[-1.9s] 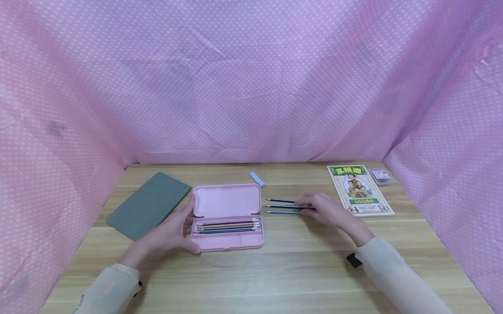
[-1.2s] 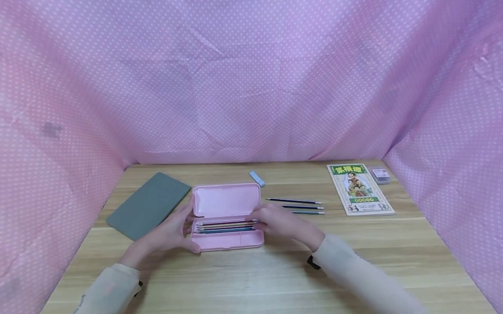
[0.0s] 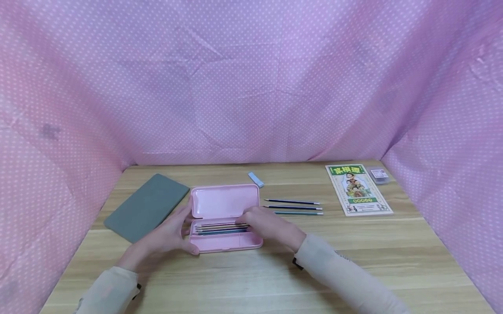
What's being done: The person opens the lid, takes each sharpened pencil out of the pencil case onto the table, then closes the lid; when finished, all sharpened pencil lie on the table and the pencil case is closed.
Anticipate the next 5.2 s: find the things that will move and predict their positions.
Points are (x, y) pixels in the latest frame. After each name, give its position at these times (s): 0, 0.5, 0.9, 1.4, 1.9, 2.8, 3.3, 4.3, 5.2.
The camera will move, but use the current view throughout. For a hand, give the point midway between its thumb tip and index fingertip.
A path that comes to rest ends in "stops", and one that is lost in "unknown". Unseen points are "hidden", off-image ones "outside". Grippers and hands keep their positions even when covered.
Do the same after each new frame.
red pencil: (226, 226) (224, 227) (225, 227) (224, 228) (226, 226) (246, 212) (267, 211) (293, 218) (292, 218)
right hand: (237, 227) (237, 228) (237, 229) (237, 230) (237, 226) (263, 218) (284, 216) (308, 220) (306, 219)

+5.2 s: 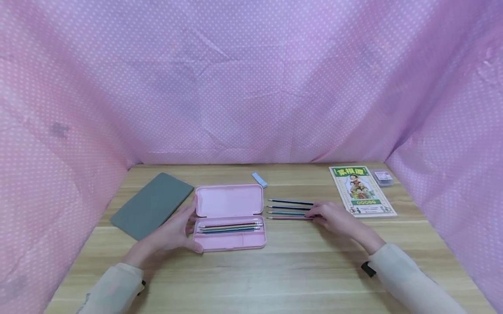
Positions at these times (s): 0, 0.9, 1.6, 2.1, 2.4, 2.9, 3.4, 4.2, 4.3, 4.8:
right hand: (309, 220) (311, 218) (312, 218) (306, 215) (286, 217) (249, 220) (237, 224) (238, 228) stops

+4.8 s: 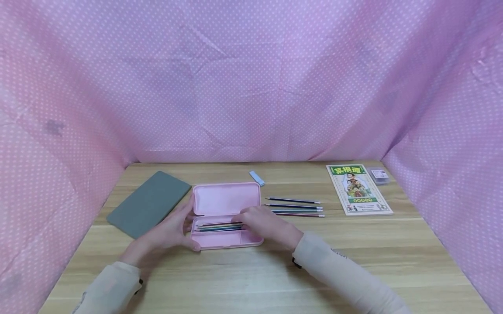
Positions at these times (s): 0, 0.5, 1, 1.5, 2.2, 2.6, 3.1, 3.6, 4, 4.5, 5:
teal pencil: (226, 229) (225, 228) (225, 226) (226, 223) (226, 221) (227, 221) (227, 217) (245, 208) (275, 211) (292, 216) (294, 218)
right hand: (234, 226) (235, 226) (237, 226) (237, 226) (238, 224) (237, 222) (242, 216) (260, 215) (287, 217) (305, 221) (305, 220)

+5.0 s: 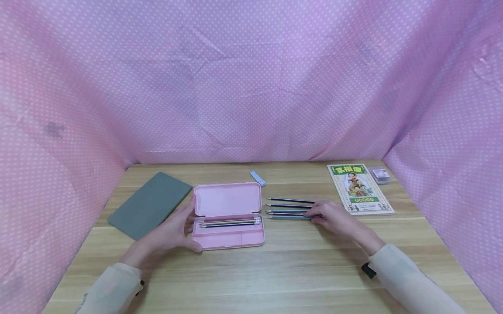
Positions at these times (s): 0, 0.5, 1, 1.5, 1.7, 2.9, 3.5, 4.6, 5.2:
right hand: (307, 221) (307, 221) (308, 221) (306, 217) (300, 213) (238, 221) (237, 227) stops

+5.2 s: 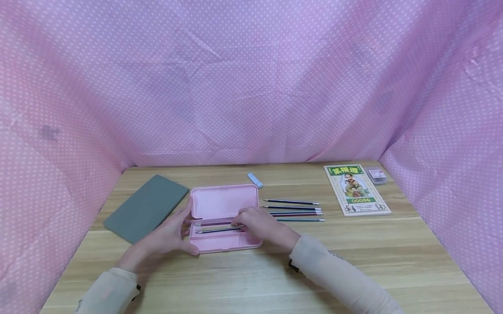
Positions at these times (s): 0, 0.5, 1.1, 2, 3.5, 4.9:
yellow pencil: (225, 227) (226, 225) (247, 216) (291, 223) (296, 225) (300, 225)
right hand: (233, 229) (236, 226) (262, 219) (301, 228) (306, 227) (267, 211)

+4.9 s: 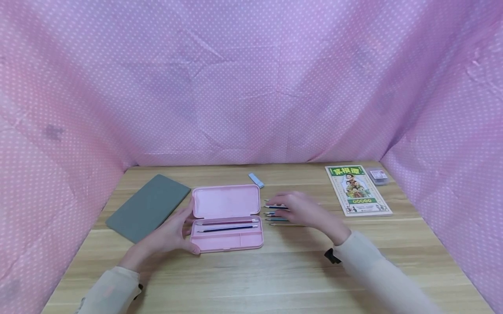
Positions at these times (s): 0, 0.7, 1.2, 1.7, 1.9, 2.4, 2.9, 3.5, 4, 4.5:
dark blue pencil: (227, 229) (227, 229) (227, 229) (226, 229) (226, 230) (226, 230) (227, 230) (226, 222) (250, 215) (292, 218)
right hand: (268, 210) (238, 222) (234, 228) (234, 230) (234, 230) (234, 229) (234, 229) (237, 224) (263, 216) (303, 221)

